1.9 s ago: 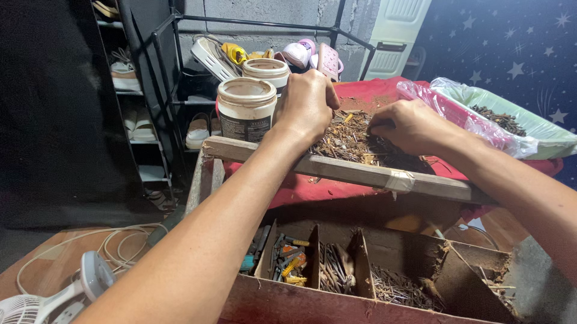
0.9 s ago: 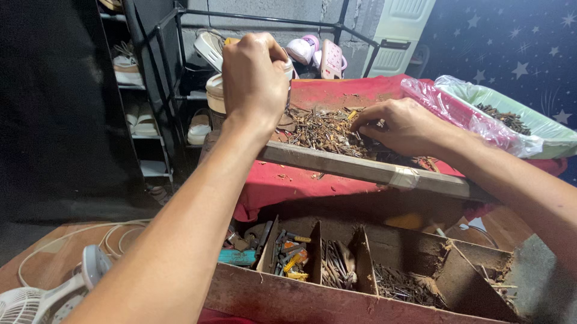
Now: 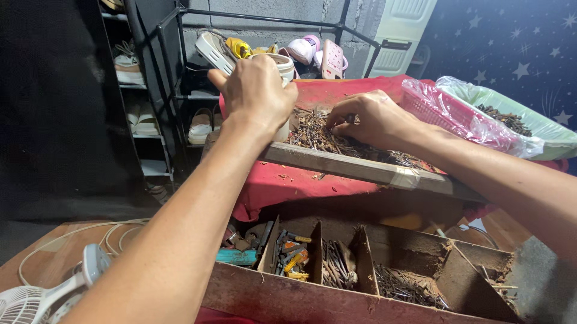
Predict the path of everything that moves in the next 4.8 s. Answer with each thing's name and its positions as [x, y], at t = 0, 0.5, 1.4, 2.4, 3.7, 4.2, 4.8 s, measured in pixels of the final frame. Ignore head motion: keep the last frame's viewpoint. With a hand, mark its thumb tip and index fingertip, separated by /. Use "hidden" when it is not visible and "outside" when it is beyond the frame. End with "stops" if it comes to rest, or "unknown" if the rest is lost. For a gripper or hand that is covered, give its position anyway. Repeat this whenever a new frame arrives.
bunch of rusty nails: [352, 120] [357, 124] hidden [368, 120] hidden hidden hidden
left hand: [289, 86]/[273, 89] [303, 64]/[310, 74] [320, 116]/[326, 109] [328, 124]/[335, 121] [347, 82]/[347, 75] [315, 107]/[319, 102] [318, 116]/[322, 108]
right hand: [337, 131]/[327, 124] [349, 134]/[347, 129] [368, 131]/[354, 128] [351, 131]/[347, 123] [364, 122]/[343, 117] [384, 127]/[361, 131] [371, 114]/[360, 111]

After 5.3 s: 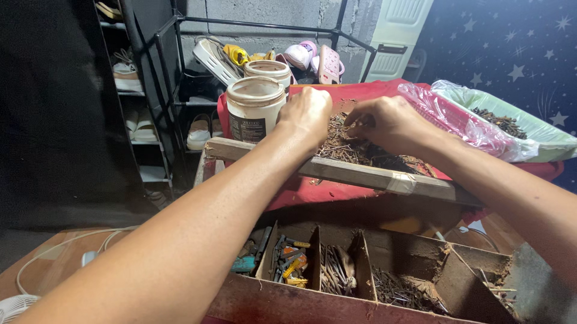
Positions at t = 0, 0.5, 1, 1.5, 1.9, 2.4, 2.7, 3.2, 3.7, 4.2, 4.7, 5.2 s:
small metal screw: hidden hidden hidden hidden hidden hidden [344, 134] [339, 98] [319, 81] hidden hidden hidden
left hand: [310, 123]/[316, 115] [311, 121]/[314, 114] [307, 127]/[304, 120] [308, 126]/[309, 116] [308, 115]/[312, 113] [295, 60]/[306, 72] [259, 61]/[266, 67] [324, 86]/[335, 82] [314, 77]/[311, 76] [254, 74]/[249, 72] [320, 131]/[333, 131] [316, 148]/[324, 133]
right hand: [352, 133]/[349, 121] [353, 137]/[347, 133] [350, 133]/[354, 127] [353, 115]/[349, 125] [351, 117]/[345, 124] [342, 142]/[339, 133] [347, 129]/[349, 129] [349, 91]/[343, 93] [341, 112]/[335, 108] [343, 166]/[322, 144] [368, 132]/[362, 121] [363, 133]/[362, 125]

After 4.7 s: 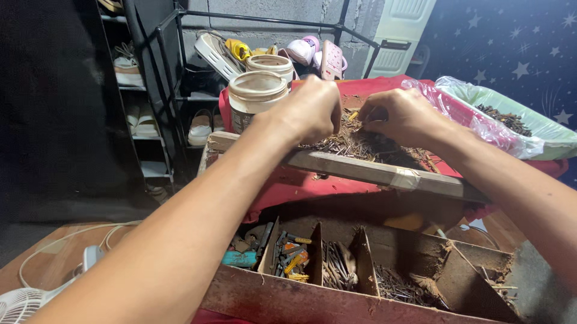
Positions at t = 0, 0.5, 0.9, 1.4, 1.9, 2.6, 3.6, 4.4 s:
bunch of rusty nails: hidden hidden [378, 127] [381, 108] [377, 107] [370, 106] hidden [381, 118]
left hand: [322, 127]/[334, 127] [318, 144]/[325, 129] [324, 151]/[327, 135] [317, 131]/[328, 126] [324, 120]/[316, 112] [342, 146]/[347, 141] [350, 123]/[344, 110] [349, 159]/[356, 135]
right hand: [370, 128]/[364, 117] [365, 130]/[364, 121] [365, 146]/[357, 139] [362, 118]/[362, 111] [360, 117]/[360, 113] [370, 93]/[364, 100] [353, 110]/[353, 124] [376, 95]/[364, 108]

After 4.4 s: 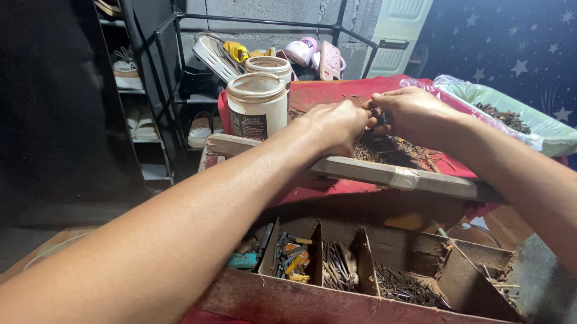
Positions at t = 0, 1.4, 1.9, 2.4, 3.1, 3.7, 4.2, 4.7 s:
left hand: [348, 159]/[355, 135] [317, 68]/[305, 60] [288, 48]/[287, 41] [254, 59]/[264, 58] [306, 128]/[307, 116] [324, 133]/[314, 116] [316, 129]/[313, 116] [327, 136]/[329, 136]
right hand: [374, 95]/[363, 108] [347, 121]/[349, 129] [324, 144]/[312, 137] [329, 146]/[318, 137] [353, 132]/[351, 124] [344, 137]/[340, 130] [361, 109]/[366, 110] [370, 101]/[373, 108]

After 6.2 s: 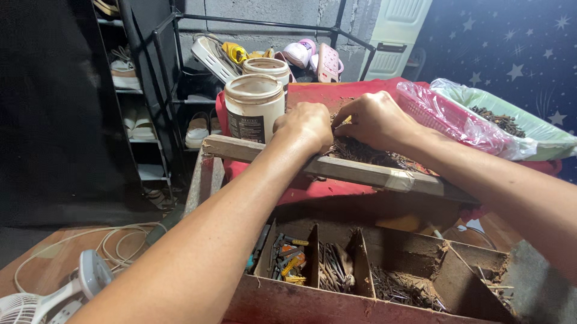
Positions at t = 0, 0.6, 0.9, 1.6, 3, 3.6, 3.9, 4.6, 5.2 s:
left hand: [320, 146]/[316, 128] [317, 142]/[315, 126] [318, 133]/[321, 124] [338, 128]/[339, 126] [248, 71]/[259, 70] [307, 127]/[314, 119] [309, 131]/[312, 120] [337, 107]/[324, 97] [334, 152]/[327, 142]
right hand: [343, 131]/[336, 122] [348, 108]/[354, 108] [379, 85]/[384, 85] [376, 100]/[378, 105] [345, 123]/[343, 118] [346, 113]/[347, 112] [360, 100]/[369, 109] [338, 95]/[340, 109] [381, 83]/[373, 92]

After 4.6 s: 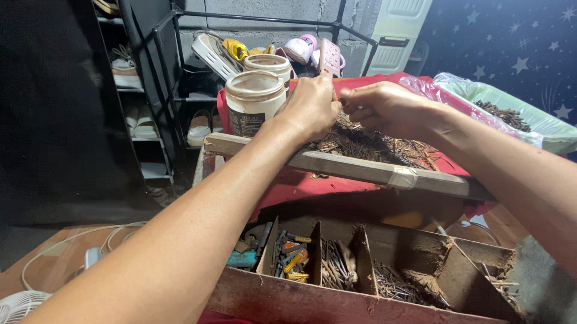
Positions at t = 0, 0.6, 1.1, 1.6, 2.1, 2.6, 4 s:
left hand: [340, 103]/[326, 93] [336, 149]/[329, 138] [326, 150]/[328, 138] [324, 148]/[329, 136] [319, 133]/[320, 127] [348, 105]/[345, 102] [244, 45]/[246, 48]
right hand: [341, 91]/[342, 105] [384, 79]/[376, 87] [495, 84]/[496, 83] [450, 97]/[450, 88] [387, 167]/[378, 162] [367, 113]/[363, 112] [316, 134]/[308, 128]

